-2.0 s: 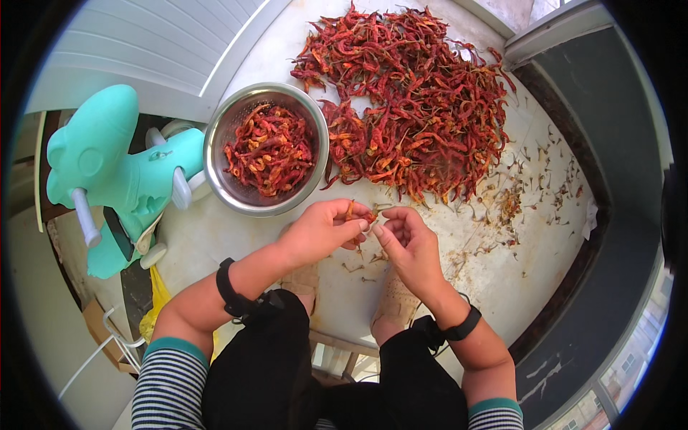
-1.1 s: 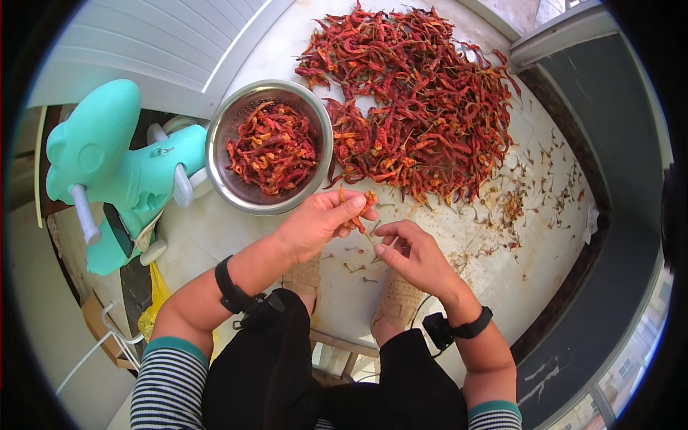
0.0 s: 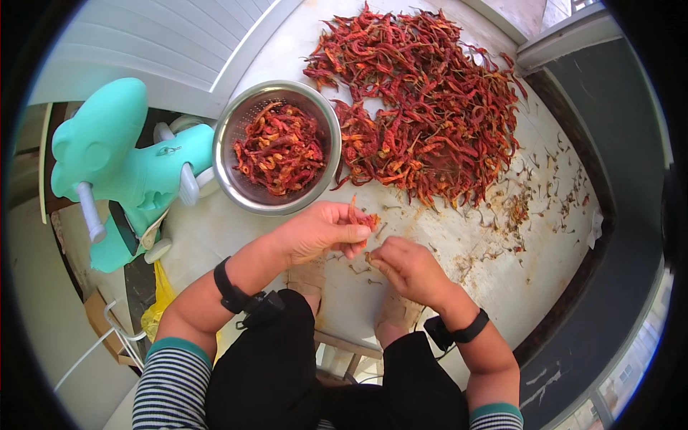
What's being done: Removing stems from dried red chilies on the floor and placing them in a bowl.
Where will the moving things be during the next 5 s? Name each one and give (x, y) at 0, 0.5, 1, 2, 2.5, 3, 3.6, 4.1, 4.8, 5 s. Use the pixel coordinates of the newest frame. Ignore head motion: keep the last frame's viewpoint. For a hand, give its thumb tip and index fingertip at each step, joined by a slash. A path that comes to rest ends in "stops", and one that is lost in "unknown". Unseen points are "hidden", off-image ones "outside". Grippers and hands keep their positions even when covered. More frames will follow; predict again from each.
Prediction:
small bunch of dried red chilies: hidden hidden (432, 189) (378, 222) (379, 223) (380, 224) (379, 238) (359, 225) (364, 215) (365, 216)
left hand: (361, 232)/(368, 235) (289, 176)/(296, 155) (318, 189)/(321, 167) (381, 235)/(377, 230) (385, 233)/(387, 229) (380, 228)/(389, 228) (380, 236)/(387, 247) (359, 198)/(376, 209) (378, 230)/(384, 228) (377, 232)/(381, 234)
right hand: (376, 269)/(374, 261) (407, 240)/(413, 240) (418, 199)/(433, 199) (389, 231)/(403, 219) (392, 235)/(394, 227) (398, 246)/(393, 234) (394, 236)/(390, 233) (395, 243)/(392, 237) (381, 247)/(385, 244) (385, 255)/(383, 245)

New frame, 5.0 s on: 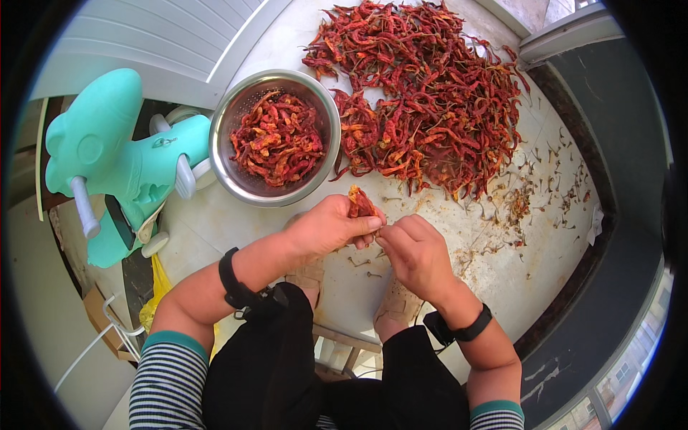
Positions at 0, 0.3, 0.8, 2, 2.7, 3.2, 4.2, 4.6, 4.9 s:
small bunch of dried red chilies: (364, 209) (357, 216) (360, 200) (263, 141) hidden hidden hidden hidden hidden
small bunch of dried red chilies: hidden hidden hidden hidden (421, 180) (400, 206) (366, 221) (365, 231) (366, 236)
left hand: (377, 224)/(381, 226) (370, 221)/(376, 226) (374, 192)/(386, 201) (276, 151)/(269, 147) (339, 210)/(336, 186) (368, 226)/(372, 210) (370, 208)/(367, 205) (379, 225)/(380, 221) (381, 234)/(382, 231)
right hand: (385, 248)/(383, 238) (388, 250)/(385, 242) (358, 252)/(366, 248) (402, 233)/(415, 233) (409, 183)/(420, 184) (391, 215)/(385, 227) (374, 244)/(383, 249) (394, 222)/(391, 224) (396, 226)/(392, 237)

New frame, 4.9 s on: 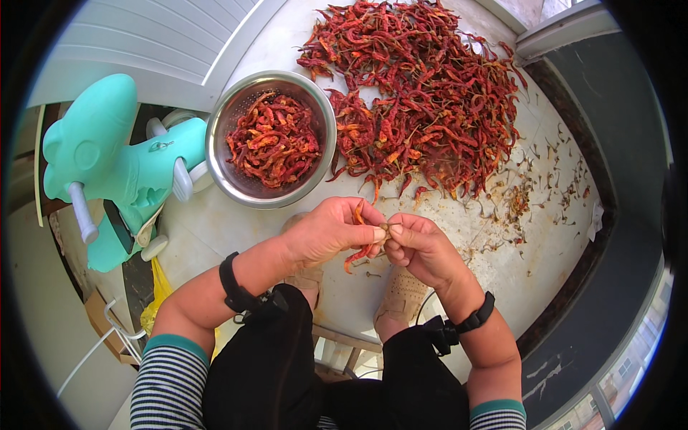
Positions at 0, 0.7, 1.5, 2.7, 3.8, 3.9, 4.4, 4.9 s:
small bunch of dried red chilies: (363, 236) (365, 232) (285, 147) hidden hidden hidden hidden hidden
small dried red chili: (420, 191) (420, 191) (420, 191) (373, 221) (377, 231) (377, 228) (376, 233) (376, 242)
left hand: (378, 234)/(379, 231) (376, 229)/(378, 225) (284, 160)/(284, 142) (372, 222)/(386, 227) (376, 234)/(378, 244) (377, 229)/(380, 241) (372, 240)/(369, 241) (371, 253)/(370, 251)
right hand: (393, 226)/(389, 237) (394, 222)/(394, 221) (400, 239)/(407, 232) (387, 252)/(374, 236) (396, 228)/(388, 231) (395, 227)/(389, 230) (385, 232)/(382, 230) (390, 231)/(383, 239)

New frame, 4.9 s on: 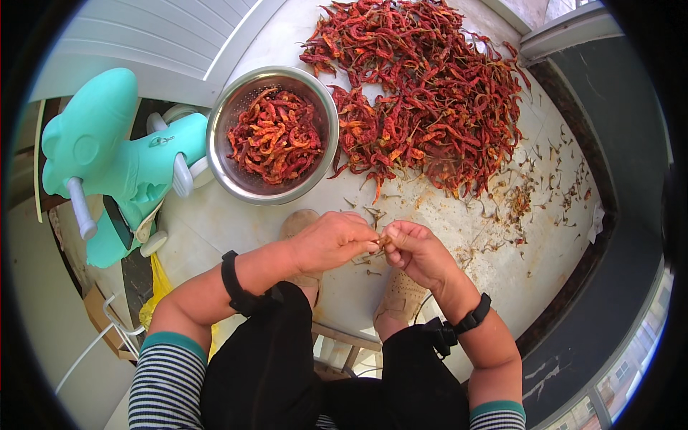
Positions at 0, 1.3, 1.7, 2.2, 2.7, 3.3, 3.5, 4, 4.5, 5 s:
long orange-red dried chili: (377, 189) (403, 209) (394, 225) (378, 261) hidden hidden hidden hidden hidden hidden
small bunch of dried red chilies: hidden hidden hidden hidden hidden (389, 191) (384, 212) (360, 210) (362, 213) (376, 206)
left hand: (372, 252)/(371, 250) (349, 209)/(356, 191) (369, 214)/(375, 217) (373, 239)/(375, 240) (274, 148)/(271, 131) (334, 192)/(340, 177) (360, 215)/(366, 196) (356, 198)/(371, 203) (357, 202)/(373, 207) (365, 220)/(378, 209)
right hand: (391, 229)/(384, 237) (388, 218)/(393, 211) (392, 235)/(387, 220) (391, 222)/(386, 227) (390, 203)/(400, 190) (385, 213)/(392, 207) (380, 226)/(380, 225) (391, 220)/(383, 226) (374, 227)/(375, 229) (397, 214)/(390, 222)

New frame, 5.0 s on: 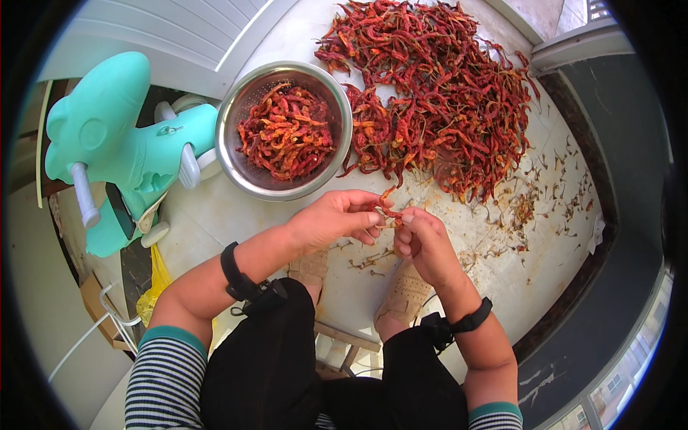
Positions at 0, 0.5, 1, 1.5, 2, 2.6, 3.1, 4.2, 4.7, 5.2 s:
small bunch of dark red chilies: hidden hidden hidden (398, 174) (395, 174) (375, 224) (372, 222) (382, 229) (338, 161) hidden
left hand: (375, 220)/(388, 210) (378, 214)/(380, 211) (378, 223)/(381, 218) (282, 142)/(275, 117) (349, 192)/(357, 176) (374, 205)/(383, 215) (382, 222)/(385, 223) (382, 237)/(382, 243) (332, 170)/(334, 161) (327, 181)/(329, 156)
right hand: (407, 216)/(399, 224) (391, 225)/(391, 218) (403, 218)/(398, 225) (393, 197)/(409, 200) (387, 181)/(397, 190) (381, 221)/(385, 210) (397, 211)/(395, 213) (395, 217)/(388, 224) (396, 241)/(389, 246) (448, 192)/(443, 179)

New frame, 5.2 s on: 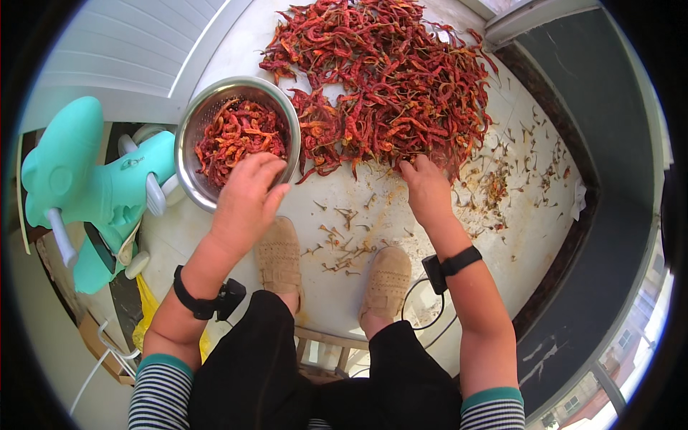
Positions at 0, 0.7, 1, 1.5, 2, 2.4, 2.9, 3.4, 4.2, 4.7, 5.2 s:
curved dried red chili: hidden (367, 216) (343, 227) (347, 224) hidden hidden hidden hidden hidden hidden hidden
short dark red dried chili: hidden hidden (369, 182) (369, 182) (369, 182) (364, 186) (338, 215) (255, 163) hidden hidden hidden
left hand: (280, 190)/(277, 165) (344, 231)/(350, 220) (353, 217)/(362, 206) (347, 235)/(345, 232) (285, 176)/(285, 165) (294, 190)/(287, 184) (332, 223)/(338, 205) (260, 167)/(264, 161) (246, 176)/(251, 160) (267, 227)/(263, 205) (300, 227)/(303, 209)
right hand: (410, 181)/(403, 169) (376, 200)/(376, 206) (350, 224)/(355, 223) (351, 219)/(354, 223) (361, 239)/(367, 233) (373, 195)/(369, 187) (353, 224)/(350, 221) (353, 236)/(352, 231) (368, 225)/(366, 223) (390, 207)/(388, 193) (368, 201)/(372, 199)

